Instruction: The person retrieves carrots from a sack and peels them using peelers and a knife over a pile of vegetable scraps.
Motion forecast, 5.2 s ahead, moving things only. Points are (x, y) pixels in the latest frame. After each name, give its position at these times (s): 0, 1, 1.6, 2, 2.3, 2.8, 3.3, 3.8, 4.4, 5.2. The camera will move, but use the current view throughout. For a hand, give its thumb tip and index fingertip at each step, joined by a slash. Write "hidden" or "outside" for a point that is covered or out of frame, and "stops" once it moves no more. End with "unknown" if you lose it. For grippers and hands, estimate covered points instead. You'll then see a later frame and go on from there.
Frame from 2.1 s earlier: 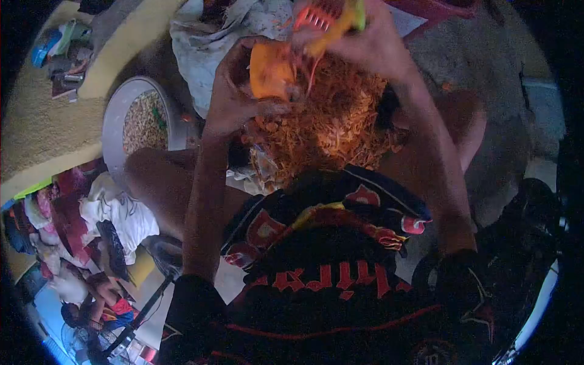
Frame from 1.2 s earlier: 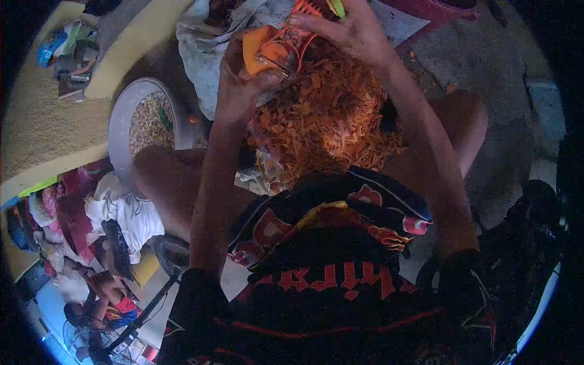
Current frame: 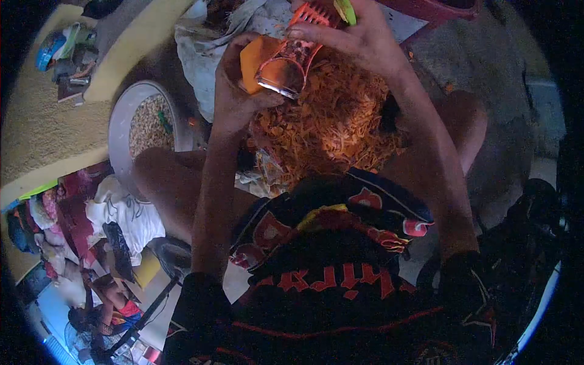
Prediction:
orange Y-shaped peeler: (297, 46) (309, 21) (303, 38) (327, 9) (323, 12) (316, 46) (321, 10) (295, 47) outside hidden
green-handled knife: (344, 9) outside (340, 3) outside outside (349, 10) outside (332, 11) outside (494, 60)
short stubby carrot: (260, 64) (266, 57) (276, 61) (280, 76) (277, 73) (287, 83) (271, 74) (251, 78) (298, 124) hidden
left hand: (285, 98)/(257, 39) (246, 64)/(235, 42) (284, 77)/(256, 39) (288, 107)/(262, 47) (283, 104)/(252, 41) (298, 116)/(257, 47) (284, 110)/(254, 47) (233, 70)/(250, 56) (298, 92)/(301, 94) outside
right hand: (300, 28)/(296, 4) (306, 3)/outside (302, 22)/(304, 6) outside outside (308, 39)/(308, 13) outside (291, 33)/(297, 13) outside (509, 40)/(508, 33)

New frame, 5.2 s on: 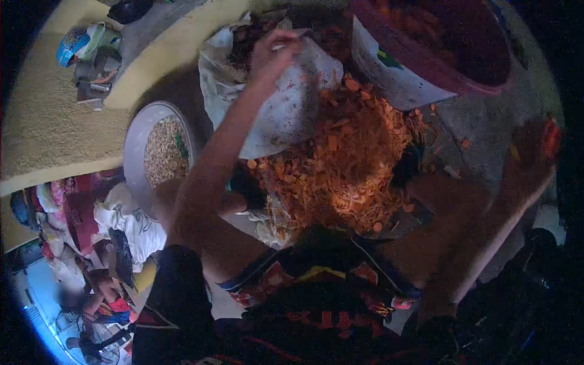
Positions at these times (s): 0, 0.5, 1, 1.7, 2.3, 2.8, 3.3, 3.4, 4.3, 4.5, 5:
orange Y-shaped peeler: (550, 137) (540, 119) (474, 133) (327, 167) (320, 166) (337, 161) (321, 159) (339, 142) (325, 156) (369, 130) (324, 177)
green-handled knife: (516, 152) (514, 139) (453, 134) (319, 138) (302, 145) (330, 125) (312, 130) (339, 109) (313, 124) (366, 91) (308, 158)
long tapered carrot: hidden hidden (233, 22) (266, 141) (279, 143) (264, 148) (281, 149) (287, 153) (288, 155) (291, 161) (288, 150)
left hand: (298, 45)/(297, 37) (274, 35)/(274, 28) (214, 24)/(225, 16) (273, 154)/(287, 144) (296, 162)/(294, 157) (286, 173)/(284, 167) (296, 176)/(296, 173) (298, 183)/(297, 177) (295, 182)/(293, 180) (304, 191)/(301, 185) (295, 178)/(293, 159)
right hand: (537, 135)/(537, 122) (519, 116)/(525, 105) (502, 92)/(508, 82) (339, 155)/(338, 126) (326, 157)/(322, 135) (346, 146)/(345, 123) (333, 145)/(331, 123) (345, 135)/(346, 114) (336, 146)/(335, 125) (373, 113)/(380, 101) (335, 164)/(325, 139)

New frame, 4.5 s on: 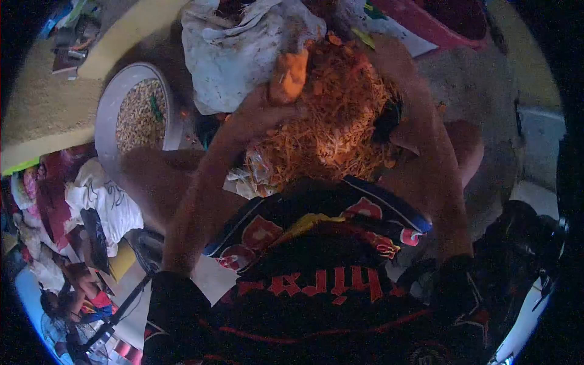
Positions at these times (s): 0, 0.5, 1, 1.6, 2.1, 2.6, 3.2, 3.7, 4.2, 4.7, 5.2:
orange Y-shaped peeler: (358, 68) (320, 102) (360, 68) (314, 103) (339, 76) (351, 70) (346, 79) (343, 78) (315, 86) (315, 86) (345, 47)
green-handled knife: (356, 33) (303, 83) (351, 38) (301, 81) (334, 41) (344, 41) (340, 42) (341, 29) (306, 43) (304, 52) (364, 13)
long tapered carrot: (289, 78) (285, 71) (279, 77) (279, 68) (274, 66) (283, 78) (281, 64) (214, 33) (254, 61) (260, 62) (249, 73)
left hand: (304, 107)/(298, 106) (293, 96)/(288, 84) (286, 106)/(281, 93) (291, 92)/(289, 87) (284, 93)/(281, 84) (291, 104)/(285, 93) (283, 82)/(267, 76) (183, 50)/(206, 32) (254, 52)/(248, 40) (272, 66)/(262, 49) (245, 50)/(262, 39)
right hand: (362, 51)/(368, 43) (330, 89)/(321, 65) (359, 58)/(364, 46) (325, 92)/(321, 70) (348, 64)/(346, 45) (356, 59)/(348, 48) (344, 59)/(354, 52) (334, 56)/(333, 50) (306, 68)/(313, 61) (308, 66)/(311, 53) (344, 35)/(353, 24)

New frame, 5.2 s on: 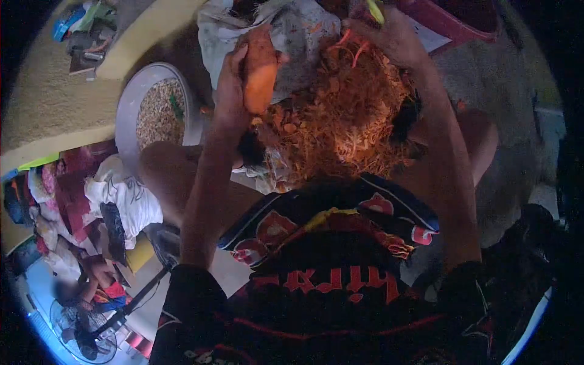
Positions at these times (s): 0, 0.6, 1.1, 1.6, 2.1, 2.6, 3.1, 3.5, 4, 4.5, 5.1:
orange Y-shaped peeler: (356, 42) (306, 76) (302, 77) (314, 53) (300, 76) (313, 51) (325, 44) (303, 72) (332, 27) (328, 40) (323, 47)
green-handled knife: (372, 7) (337, 75) (327, 79) (337, 29) (322, 72) (334, 31) (355, 31) (329, 81) (358, 10) (352, 19) (357, 30)
long tapered carrot: (260, 70) (278, 92) (279, 91) (283, 94) (280, 88) (281, 95) (278, 92) (279, 89) (282, 97) (282, 97) (275, 90)
left hand: (254, 48)/(271, 37) (273, 55)/(298, 54) (273, 59)/(294, 58) (276, 59)/(296, 61) (276, 55)/(295, 56) (276, 59)/(296, 61) (271, 60)/(290, 61) (276, 59)/(294, 56) (277, 61)/(293, 61) (281, 62)/(296, 63) (268, 55)/(290, 58)
right hand: (353, 30)/(363, 18) (298, 87)/(297, 51) (303, 65)/(311, 44) (313, 48)/(316, 33) (303, 64)/(305, 44) (314, 56)/(313, 28) (318, 41)/(322, 26) (314, 70)/(317, 42) (329, 27)/(336, 14) (329, 35)/(337, 26) (319, 44)/(326, 30)

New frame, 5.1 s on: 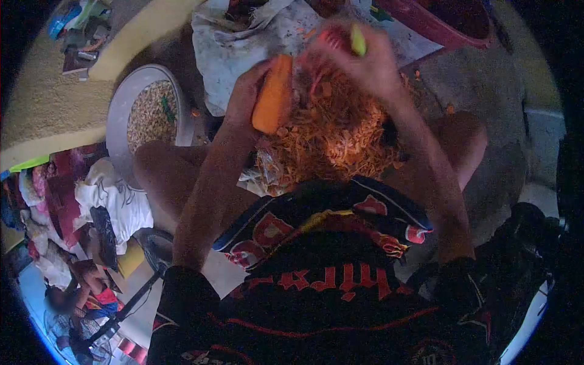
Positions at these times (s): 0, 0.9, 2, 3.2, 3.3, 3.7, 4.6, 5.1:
orange Y-shaped peeler: (323, 53) (306, 75) (336, 36) (323, 57) (337, 34) (331, 44) (314, 50) (321, 45)
green-handled knife: (356, 37) (334, 68) (365, 19) (349, 43) (370, 19) (368, 28) (343, 38) (355, 32)
long tapered carrot: (273, 94) (277, 100) (282, 103) (284, 104) (283, 105) (281, 100) (279, 104) (272, 99)
left hand: (268, 59)/(288, 63) (274, 66)/(292, 66) (282, 65)/(298, 68) (281, 67)/(298, 68) (282, 66)/(300, 69) (280, 61)/(296, 65) (275, 63)/(294, 67) (272, 62)/(291, 65)
right hand: (319, 50)/(326, 37) (312, 65)/(314, 47) (330, 39)/(337, 25) (325, 47)/(328, 31) (334, 32)/(339, 16) (327, 45)/(330, 30) (321, 45)/(320, 35) (315, 51)/(320, 33)

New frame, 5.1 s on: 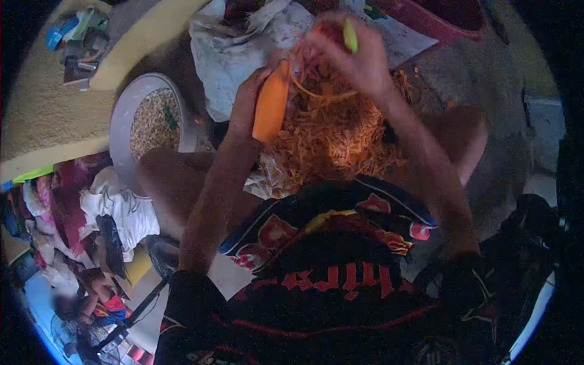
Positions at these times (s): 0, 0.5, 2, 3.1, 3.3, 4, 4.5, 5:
orange Y-shaped peeler: (316, 47) (331, 41) (322, 93) (510, 33) (516, 51) (502, 37) (490, 26) (326, 79)
green-handled knife: (349, 32) (346, 15) (310, 63) (484, 54) (488, 71) hidden hidden (317, 52)
long tapered carrot: (271, 102) (303, 117) (275, 69) outside hidden hidden hidden hidden
dirty unpeeled carrot: hidden hidden hidden hidden hidden hidden outside (268, 47)
left hand: (269, 67)/(288, 68) (287, 81)/(302, 87) (298, 87)/(283, 82) outside (301, 1)/outside (222, 11)/(211, 16) (212, 7)/outside (268, 55)/(272, 43)
right hand: (310, 53)/(314, 35) (335, 26)/(343, 13) (323, 75)/(319, 57) (514, 30)/(503, 18) (510, 54)/(509, 46) (493, 50)/(496, 49) (476, 22)/(476, 17) (339, 65)/(335, 46)

